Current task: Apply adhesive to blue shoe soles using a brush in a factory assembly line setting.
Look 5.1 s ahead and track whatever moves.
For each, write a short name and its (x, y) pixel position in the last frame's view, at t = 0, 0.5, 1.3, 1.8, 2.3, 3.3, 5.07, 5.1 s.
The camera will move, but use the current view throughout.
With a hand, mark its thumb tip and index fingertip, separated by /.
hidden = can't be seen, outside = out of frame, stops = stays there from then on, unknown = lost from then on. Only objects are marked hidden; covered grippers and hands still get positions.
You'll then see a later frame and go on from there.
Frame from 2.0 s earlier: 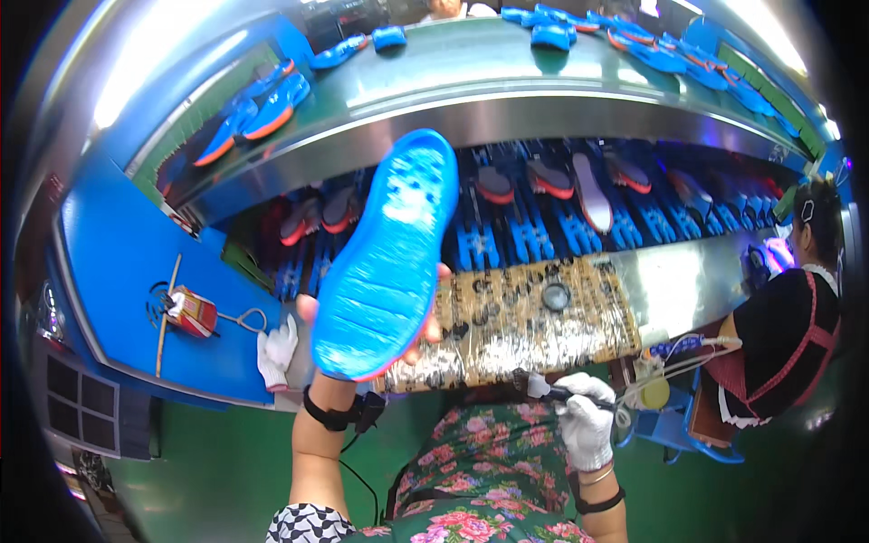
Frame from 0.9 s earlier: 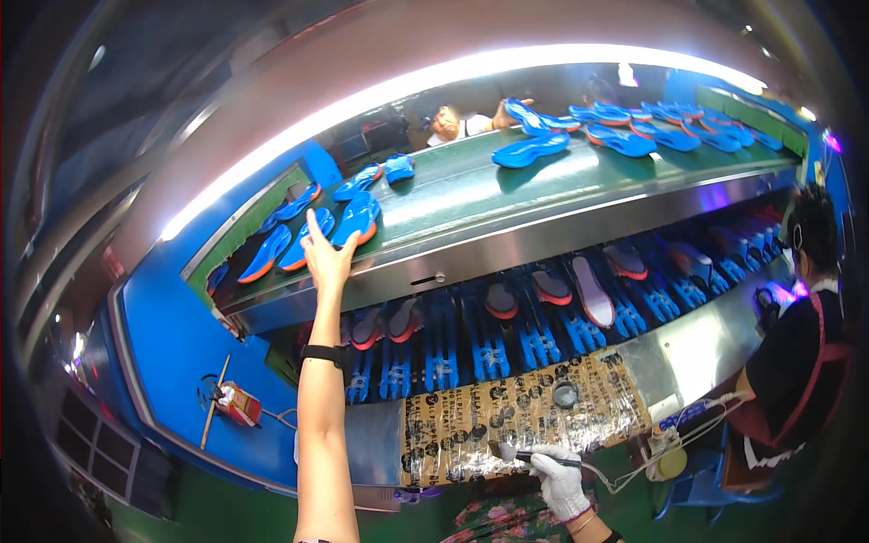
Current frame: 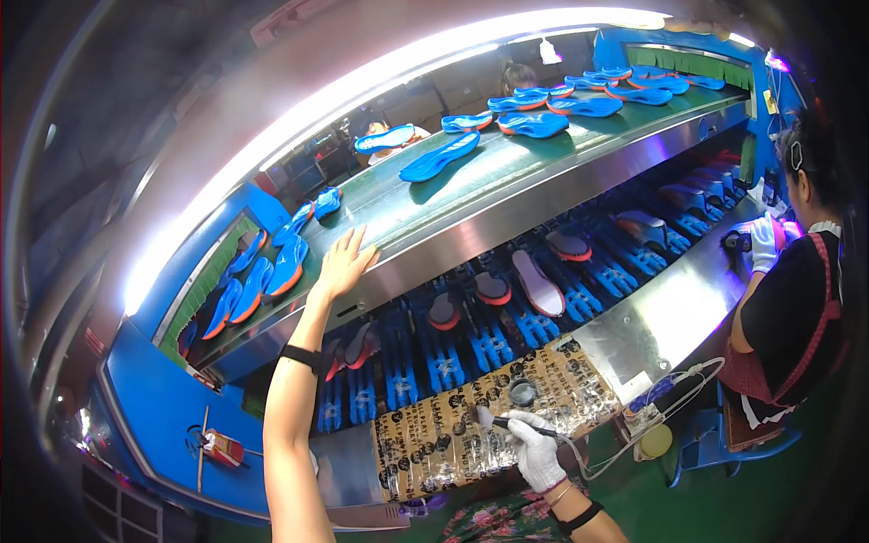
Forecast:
glue brush with feed tube: (504, 422) (523, 402) (523, 406) (524, 399) (527, 398) (531, 392) stops
blue shoe sole with orange rim: (440, 157) (440, 157) (422, 169) (352, 211) (350, 229) (348, 232) (307, 283) (305, 289)
left hand: (375, 253)/(362, 226) (430, 191)/(400, 160) (395, 211)/(384, 190) (349, 260)/(323, 262) (351, 251)/(327, 250) (355, 242)/(334, 240) (341, 320)/(308, 315) (350, 325)/(305, 317)
right hand: (515, 423)/(513, 415) (531, 405)/(531, 396) (531, 409)/(529, 401) (530, 399)/(529, 391) (534, 397)/(530, 389) (538, 391)/(534, 383) stops

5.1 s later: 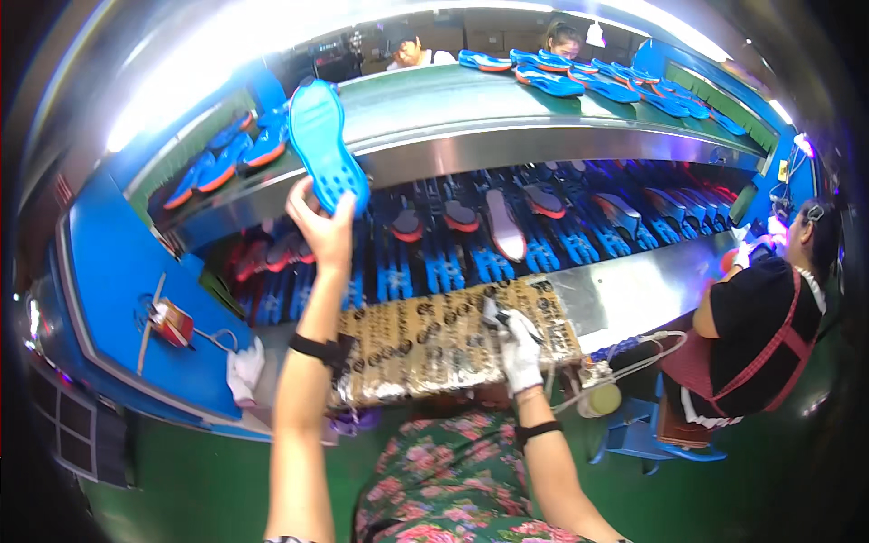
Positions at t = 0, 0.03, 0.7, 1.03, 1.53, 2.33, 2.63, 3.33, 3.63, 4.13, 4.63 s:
glue brush with feed tube: (501, 318) (498, 319) (518, 319) (488, 315) (440, 376) (412, 358) (421, 353) (416, 372) (421, 374) (397, 409) (415, 397)
blue shoe sole with orange rim: (326, 147) (321, 154) (400, 378) (421, 398) (453, 406) (427, 397) (423, 400) (415, 391) (411, 388) (399, 375) (389, 366)
left hand: (344, 196)/(310, 184) (352, 204)/(306, 186) (394, 401)/(410, 374) (394, 389)/(438, 378) (401, 377)/(464, 378) (383, 381)/(424, 369) (377, 381)/(422, 369) (367, 375)/(416, 362) (363, 369)/(410, 358) (348, 363)/(424, 375) (341, 352)/(415, 352)
right hand: (513, 319)/(511, 310) (514, 319)/(511, 310) (535, 318)/(532, 311) (504, 312)/(498, 301) (451, 390)/(452, 369) (417, 387)/(406, 370) (423, 384)/(421, 365) (426, 403)/(416, 385) (430, 404)/(423, 386) (407, 431)/(402, 418) (422, 424)/(417, 410)

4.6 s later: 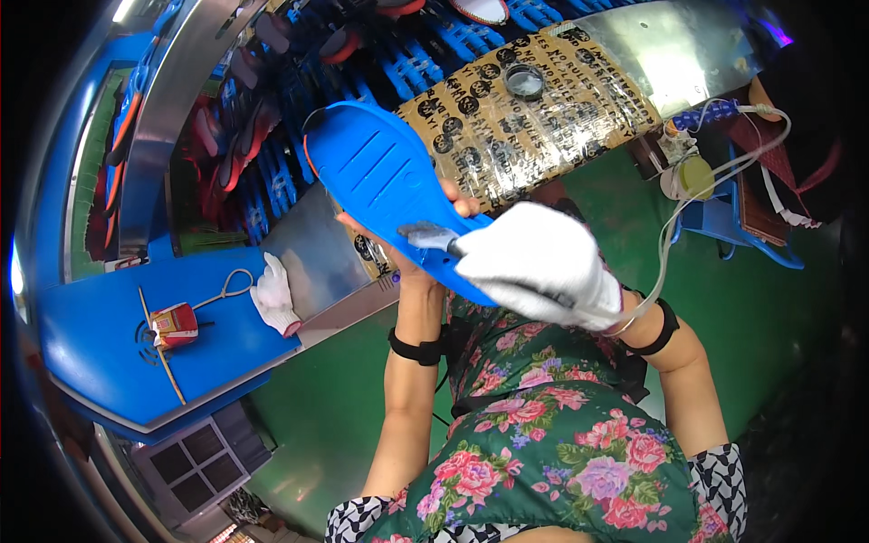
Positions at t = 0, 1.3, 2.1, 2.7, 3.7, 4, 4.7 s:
glue brush with feed tube: (458, 247) (474, 304) (482, 269) (496, 204) (436, 214) (438, 199) (456, 208)
blue shoe sole with orange rim: (405, 206) (425, 186) (463, 185) (439, 230) (466, 211) (451, 208) (413, 177)
left hand: (335, 222)/(431, 171) (325, 169)/(446, 133) (400, 133)/(486, 152) (381, 242)/(436, 209) (422, 243)/(476, 201) (419, 234)/(474, 193) (382, 207)/(441, 146)
right hand: (483, 282)/(468, 268) (500, 317)/(493, 304) (501, 279)/(493, 266) (515, 200)/(508, 186) (473, 254)/(443, 235) (476, 244)/(443, 223) (476, 240)/(461, 224)

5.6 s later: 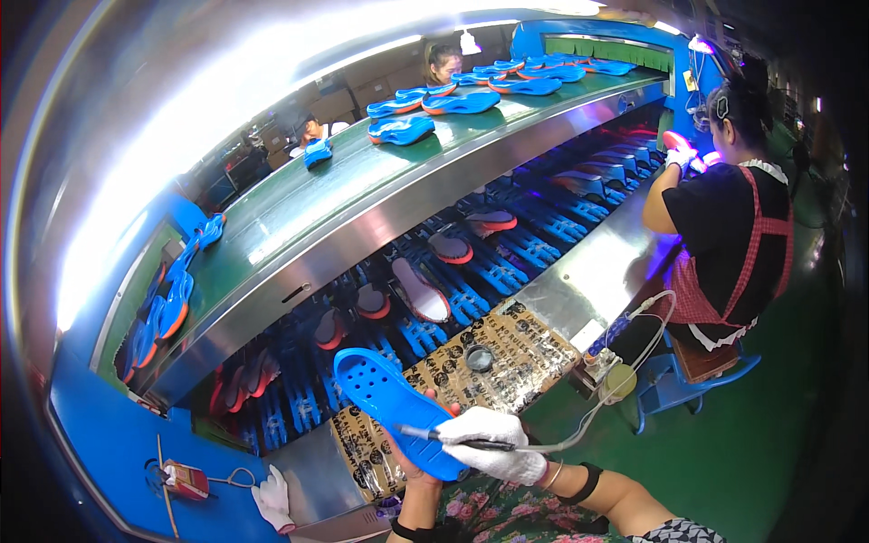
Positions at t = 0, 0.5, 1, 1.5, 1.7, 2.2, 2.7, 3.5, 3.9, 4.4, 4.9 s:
glue brush with feed tube: (441, 436) (433, 440) (437, 452) (438, 474) (451, 460) (445, 468) (447, 489) (434, 469) (462, 359) (490, 412) (454, 431)
blue shoe sole with orange rim: (401, 411) (395, 397) (392, 402) (407, 396) (409, 396) (432, 396) (449, 406) (419, 392) (452, 422) (357, 415) (220, 270)
left hand: (371, 428)/(424, 392) (370, 418)/(419, 377) (368, 424)/(420, 386) (363, 417)/(425, 387) (367, 414)/(428, 387) (378, 413)/(447, 396) (396, 410)/(451, 408) (369, 407)/(436, 386) (412, 428)/(467, 415) (303, 450)/(375, 405) (185, 308)/(226, 272)
right hand: (450, 451)/(445, 438) (445, 458)/(438, 450) (453, 464)/(448, 449) (456, 487)/(449, 479) (467, 466)/(461, 453) (466, 483)/(454, 476) (471, 505)/(451, 503) (451, 494)/(444, 484) (475, 374)/(467, 363) (505, 416)/(500, 399) (468, 432)/(460, 424)

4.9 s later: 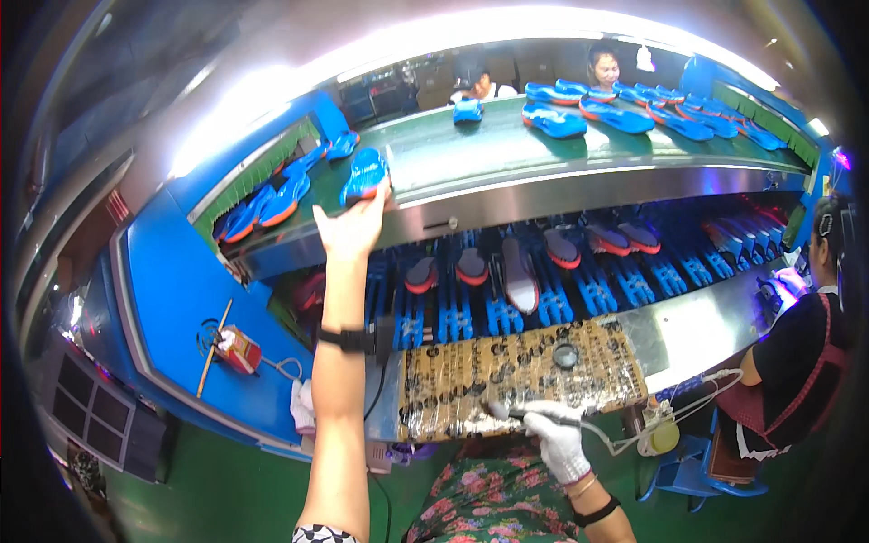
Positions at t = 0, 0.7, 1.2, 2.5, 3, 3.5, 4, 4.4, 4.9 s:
glue brush with feed tube: (519, 413) (526, 410) (557, 399) (514, 385) (516, 369) (508, 384) (492, 419) (507, 404) (482, 432)
blue shoe sole with orange rim: (365, 178) (385, 156) (363, 181) stops
blue shoe sole with orange rim: (554, 122) (554, 122) (554, 120) (507, 412) (502, 414) (498, 417) (491, 412) (484, 409) (479, 391)
left hand: (318, 200)/(372, 182) (402, 173)/(359, 129) (573, 152)/(547, 120) (483, 422)/(512, 405) (456, 402)/(502, 390) (454, 407)/(498, 395) (445, 409)/(490, 397) (435, 398)/(478, 388) (427, 385)/(497, 394)
right hand: (530, 419)/(527, 409) (535, 415)/(534, 406) (564, 402)/(565, 395) (525, 398)/(526, 382) (521, 398)/(522, 381) (512, 413)/(508, 397) (504, 439)/(502, 426) (517, 426)/(515, 411) (492, 453)/(489, 442)

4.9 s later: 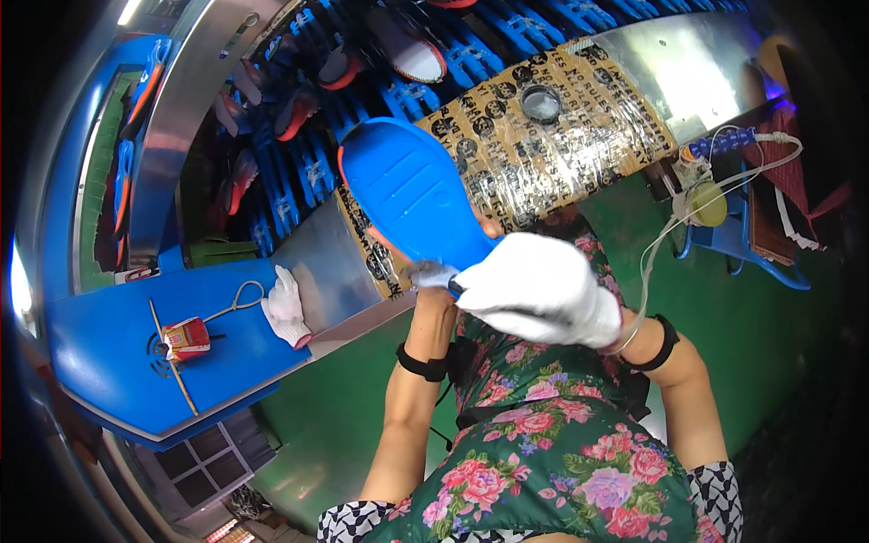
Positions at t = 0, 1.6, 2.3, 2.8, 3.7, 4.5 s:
glue brush with feed tube: (458, 284) (479, 324) (505, 271) (508, 212) (461, 237) (479, 231)
blue shoe sole with orange rim: (428, 217) (453, 190) (444, 177) (467, 221) (488, 225) (423, 197)
left hand: (361, 237)/(462, 200) (365, 169)/(473, 151) (404, 155)/(471, 151) (408, 244)/(472, 215) (453, 263)/(503, 227) (396, 230)/(464, 170)
right hand: (487, 309)/(474, 299) (500, 342)/(490, 332) (529, 277)/(519, 258) (528, 214)/(518, 198) (499, 279)/(473, 259) (499, 270)/(492, 255)

